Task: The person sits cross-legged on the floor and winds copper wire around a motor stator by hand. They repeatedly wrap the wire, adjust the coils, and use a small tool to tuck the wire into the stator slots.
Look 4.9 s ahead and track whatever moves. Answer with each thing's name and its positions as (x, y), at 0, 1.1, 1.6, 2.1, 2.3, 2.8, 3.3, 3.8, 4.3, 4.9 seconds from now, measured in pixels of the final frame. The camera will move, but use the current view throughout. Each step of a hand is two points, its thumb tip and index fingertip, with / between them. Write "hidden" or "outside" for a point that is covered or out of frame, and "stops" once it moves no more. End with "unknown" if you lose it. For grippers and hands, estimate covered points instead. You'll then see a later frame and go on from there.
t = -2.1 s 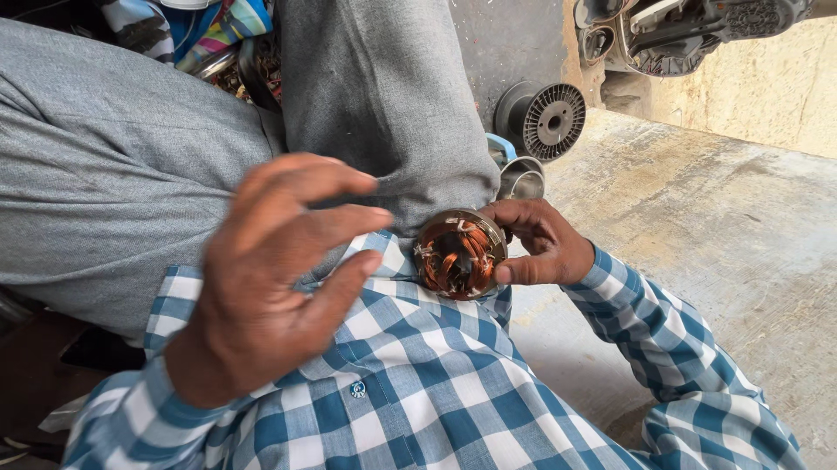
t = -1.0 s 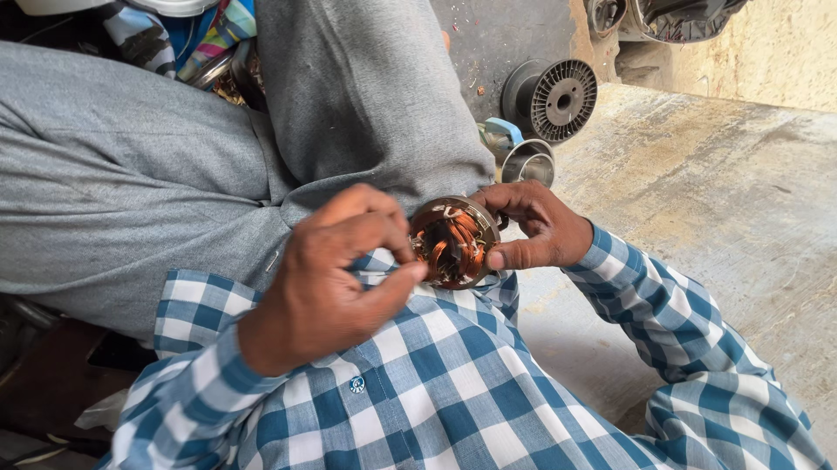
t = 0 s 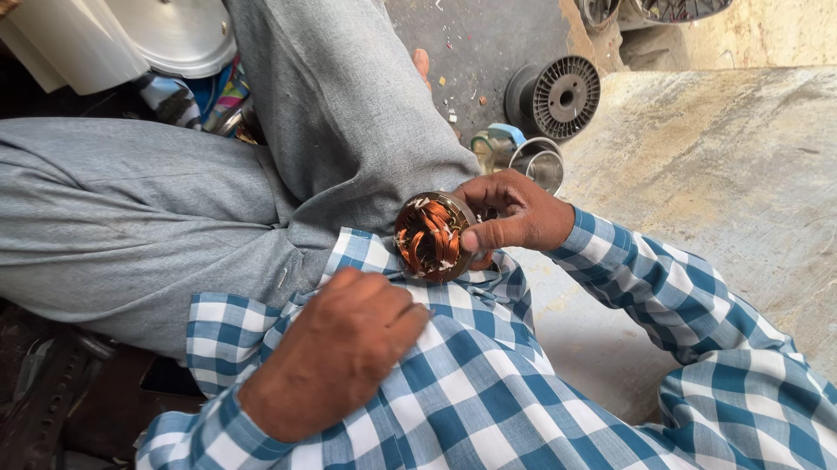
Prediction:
motor stator with copper coils: (435, 236) (432, 236) (431, 234) (405, 248) (382, 241) (389, 247) (388, 245) (389, 248) (381, 243) (384, 251)
left hand: (411, 327)/(415, 326) (416, 271)/(405, 210) (393, 232)/(396, 224) (371, 236)/(377, 228) (370, 231)/(369, 230) (377, 249)/(374, 246) (383, 248)/(373, 242) (390, 254)/(394, 240) (379, 242)/(370, 238) (383, 247)/(369, 245)
right hand: (467, 245)/(445, 228) (463, 239)/(443, 220) (473, 218)/(453, 225) (446, 238)/(440, 236) (429, 230)/(432, 235) (445, 240)/(434, 236) (431, 264)/(423, 235) (432, 272)/(426, 246) (444, 278)/(432, 262) (430, 287)/(412, 263)

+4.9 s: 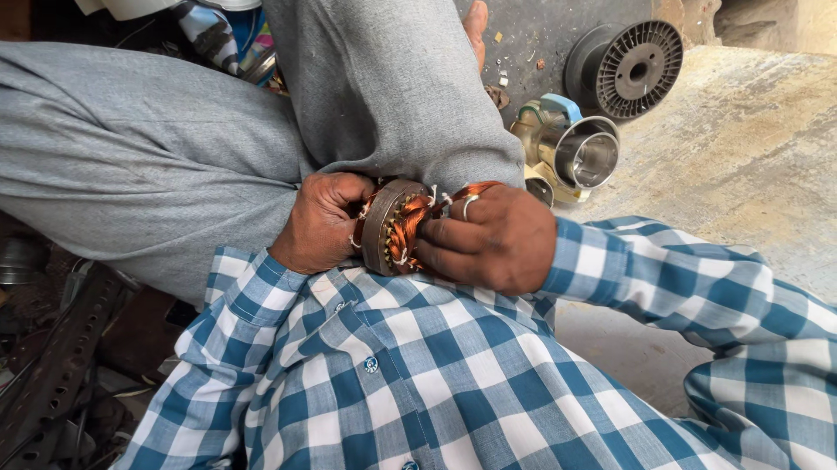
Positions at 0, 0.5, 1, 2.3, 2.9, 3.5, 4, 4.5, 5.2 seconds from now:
left hand: (397, 222)/(382, 218) (396, 224)/(381, 220) (399, 224)/(381, 217) (392, 214)/(379, 213) (394, 216)/(382, 217) (388, 243)/(390, 229) (395, 244)/(399, 218) (393, 233)/(396, 214) (389, 240)/(398, 214)
right hand: (437, 272)/(421, 245) (452, 276)/(420, 261) (440, 270)/(428, 255) (453, 268)/(428, 238) (446, 246)/(436, 212) (466, 255)/(445, 222) (461, 250)/(462, 225) (465, 261)/(456, 231) (462, 272)/(448, 243)

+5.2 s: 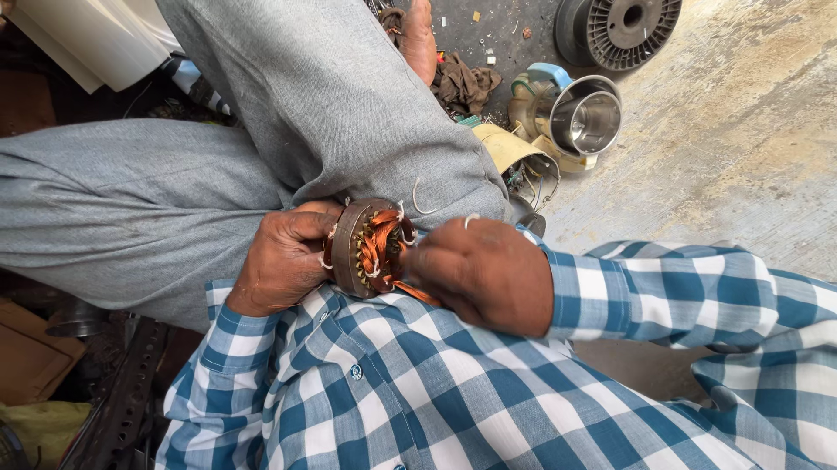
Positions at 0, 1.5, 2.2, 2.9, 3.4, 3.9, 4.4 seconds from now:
left hand: (361, 263)/(364, 236) (367, 232)/(329, 189) (357, 216)/(342, 193) (307, 210)/(312, 193) (339, 238)/(353, 225) (370, 245)/(358, 229) (370, 252)/(366, 228)
right hand: (424, 292)/(404, 265) (416, 257)/(393, 238) (416, 266)/(394, 241) (422, 256)/(399, 241) (419, 255)/(395, 240) (423, 254)/(404, 233) (414, 258)/(406, 237)

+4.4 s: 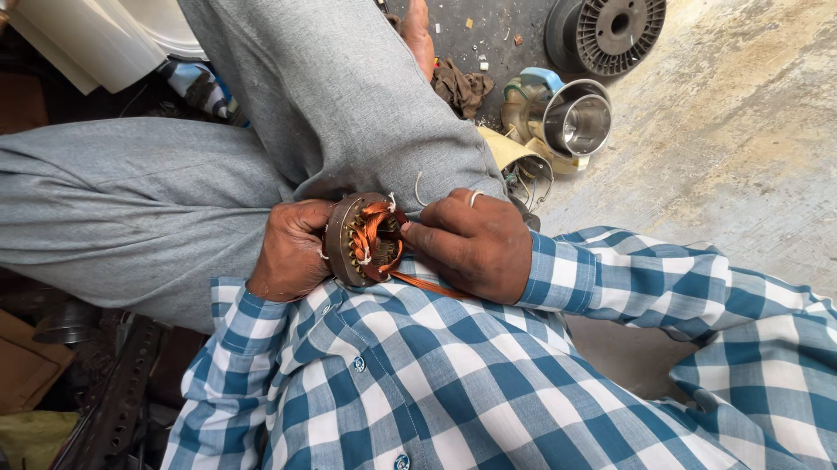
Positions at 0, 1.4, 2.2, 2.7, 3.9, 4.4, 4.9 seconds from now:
left hand: (368, 247)/(364, 223) (354, 245)/(355, 236) (364, 252)/(366, 233) (365, 243)/(369, 240) (366, 233)/(354, 233) (363, 235)/(356, 231) (351, 269)/(361, 249)
right hand: (413, 252)/(406, 230) (410, 247)/(397, 233) (428, 267)/(396, 218) (420, 272)/(413, 237) (422, 264)/(403, 220) (410, 243)/(422, 225) (409, 251)/(419, 229)

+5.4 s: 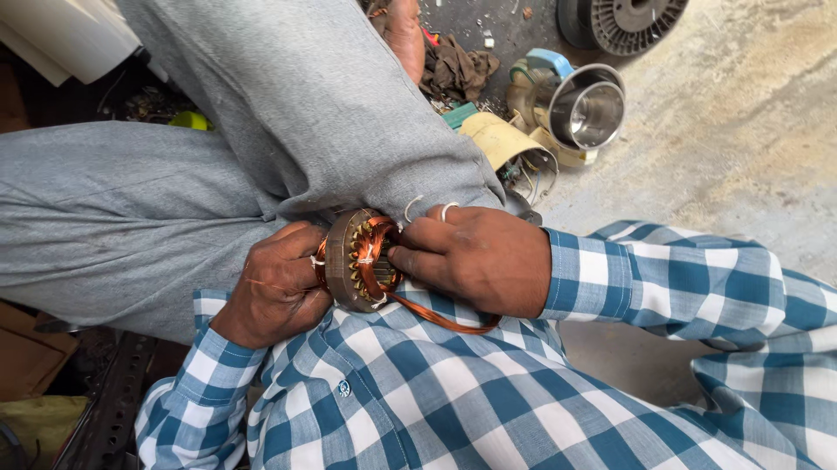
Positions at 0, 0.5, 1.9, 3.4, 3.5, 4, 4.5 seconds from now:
motor stator with copper coils: (358, 260) (360, 261) (359, 264) (372, 270) (376, 271) (377, 272) (397, 264)
left hand: (335, 283)/(341, 278) (349, 286)/(350, 280) (343, 286)/(355, 277) (342, 292)/(349, 281) (345, 296)/(345, 287) (350, 303)/(355, 286) unknown
right hand: (436, 294)/(397, 255) (432, 284)/(400, 255) (422, 287)/(385, 262) (435, 298)/(406, 272) (462, 320)/(402, 274) (434, 296)/(406, 282) (435, 288)/(418, 271)

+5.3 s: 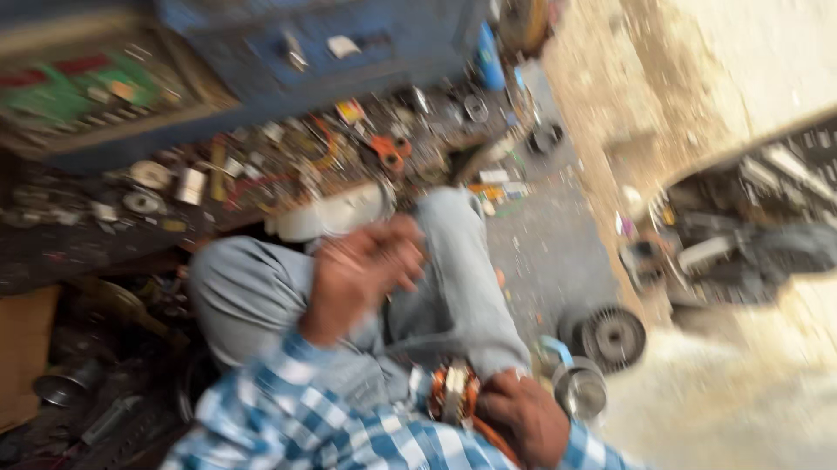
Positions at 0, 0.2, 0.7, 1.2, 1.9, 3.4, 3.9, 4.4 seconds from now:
motor stator with copper coils: (454, 394) (469, 382) (518, 348) (518, 348) (518, 348) (518, 348) (494, 343) (499, 343)
small yellowish insulation strip: hidden (501, 333) (517, 343) (522, 340) (521, 338) (501, 356) (484, 381) (481, 383)
left hand: (405, 257)/(409, 233) (495, 332)/(502, 327) (519, 350)/(524, 341) (527, 350)/(528, 334) (520, 338)/(520, 326) (485, 339)/(486, 321) (460, 386)/(478, 343) (460, 385)/(475, 352)
right hand: (483, 427)/(474, 407) (488, 419)/(475, 401) (526, 349)/(508, 333) (528, 343)/(514, 319) (523, 353)/(523, 332) (512, 370)/(514, 355) (489, 392)/(490, 375) (489, 398)/(489, 382)

